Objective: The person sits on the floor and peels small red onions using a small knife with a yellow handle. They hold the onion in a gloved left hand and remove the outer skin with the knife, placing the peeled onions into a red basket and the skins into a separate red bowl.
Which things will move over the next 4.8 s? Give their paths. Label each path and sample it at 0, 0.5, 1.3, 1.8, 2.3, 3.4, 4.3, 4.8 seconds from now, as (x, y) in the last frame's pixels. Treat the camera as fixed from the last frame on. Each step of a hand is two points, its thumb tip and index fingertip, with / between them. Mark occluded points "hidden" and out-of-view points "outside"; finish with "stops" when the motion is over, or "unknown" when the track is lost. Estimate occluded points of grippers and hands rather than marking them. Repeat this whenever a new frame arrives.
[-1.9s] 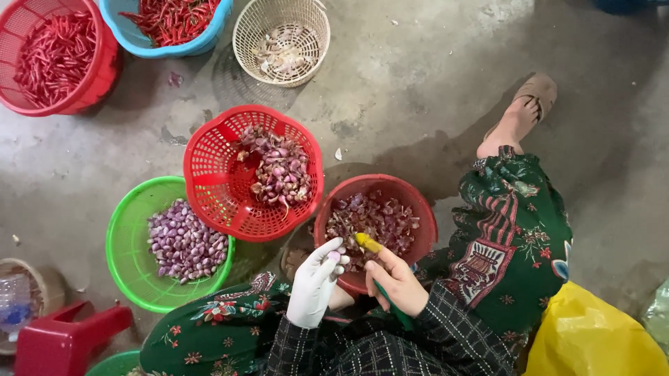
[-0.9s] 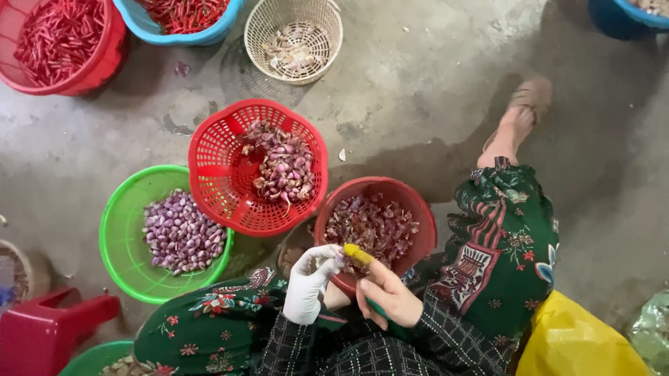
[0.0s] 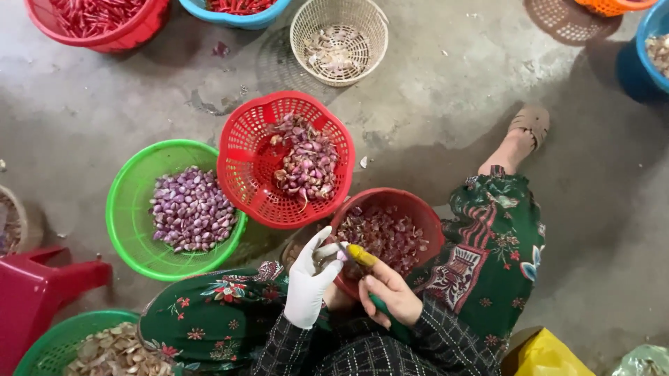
small knife with green handle: (365, 283) (361, 277) (375, 265) (378, 264) (368, 273) (376, 273) (371, 272) (371, 271)
small red onion: hidden hidden (288, 193) (308, 202) (348, 260) (354, 252) (352, 258) (351, 259)
left hand: (338, 267)/(330, 232) (341, 270)/(317, 226) (283, 197)/(283, 195) (318, 207)/(315, 199) (350, 265)/(349, 253) (350, 257)/(351, 242) (350, 257)/(349, 247) (350, 260)/(347, 249)
right hand: (370, 278)/(354, 253) (364, 284)/(351, 264) (382, 277)/(373, 251) (379, 266)/(374, 237) (367, 273)/(361, 246) (377, 270)/(369, 239) (376, 271)/(362, 247) (376, 272)/(360, 246)

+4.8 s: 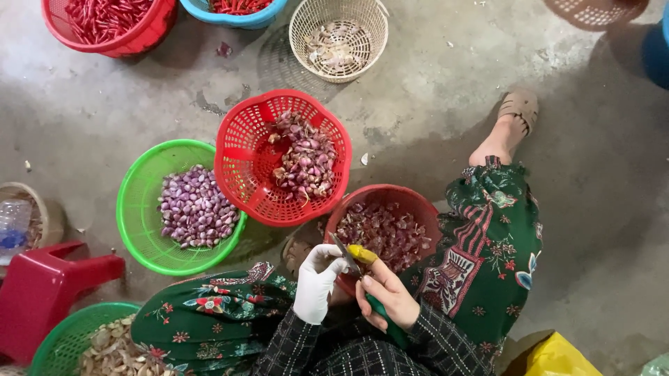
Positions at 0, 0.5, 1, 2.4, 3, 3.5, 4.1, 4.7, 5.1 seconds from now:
small knife with green handle: (362, 278) (365, 279) (363, 281) (379, 279) (378, 273) (371, 276) (357, 275) (357, 275) (365, 274)
small red onion: hidden hidden hidden hidden (302, 193) (345, 250) (339, 251) (337, 256) (353, 262)
left hand: (342, 265)/(340, 254) (342, 264)/(340, 253) (344, 267)/(339, 247) (260, 224)/(265, 209) (305, 199)/(304, 196) (330, 254)/(328, 242) (333, 257)/(335, 244) (337, 261)/(336, 253) (346, 267)/(346, 261)
right hand: (367, 279)/(352, 251) (369, 275)/(352, 253) (366, 279)/(354, 256) (379, 269)/(373, 240) (380, 267)/(371, 243) (368, 266)/(359, 240) (360, 279)/(355, 246) (360, 280)/(354, 251) (365, 272)/(362, 250)

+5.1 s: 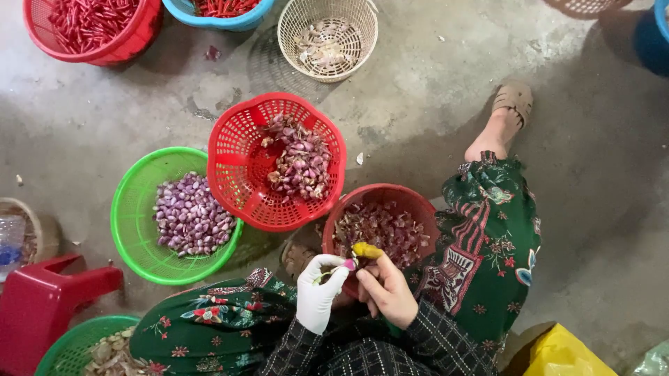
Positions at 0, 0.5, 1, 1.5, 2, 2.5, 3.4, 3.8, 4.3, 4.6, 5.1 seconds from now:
small red onion: (349, 264) (336, 256) (331, 264) (331, 265) (340, 251) (341, 255) (344, 255) stops
left hand: (342, 270)/(342, 264) (330, 262)/(326, 253) (333, 270)/(330, 253) (335, 273)/(333, 258) (330, 257)/(330, 249) (336, 264)/(337, 253) (340, 264)/(336, 254) (343, 267)/(339, 256) stops
right hand: (362, 274)/(358, 252) (357, 285)/(351, 247) (356, 286)/(346, 259) (357, 286)/(346, 259) (361, 276)/(351, 249) stops

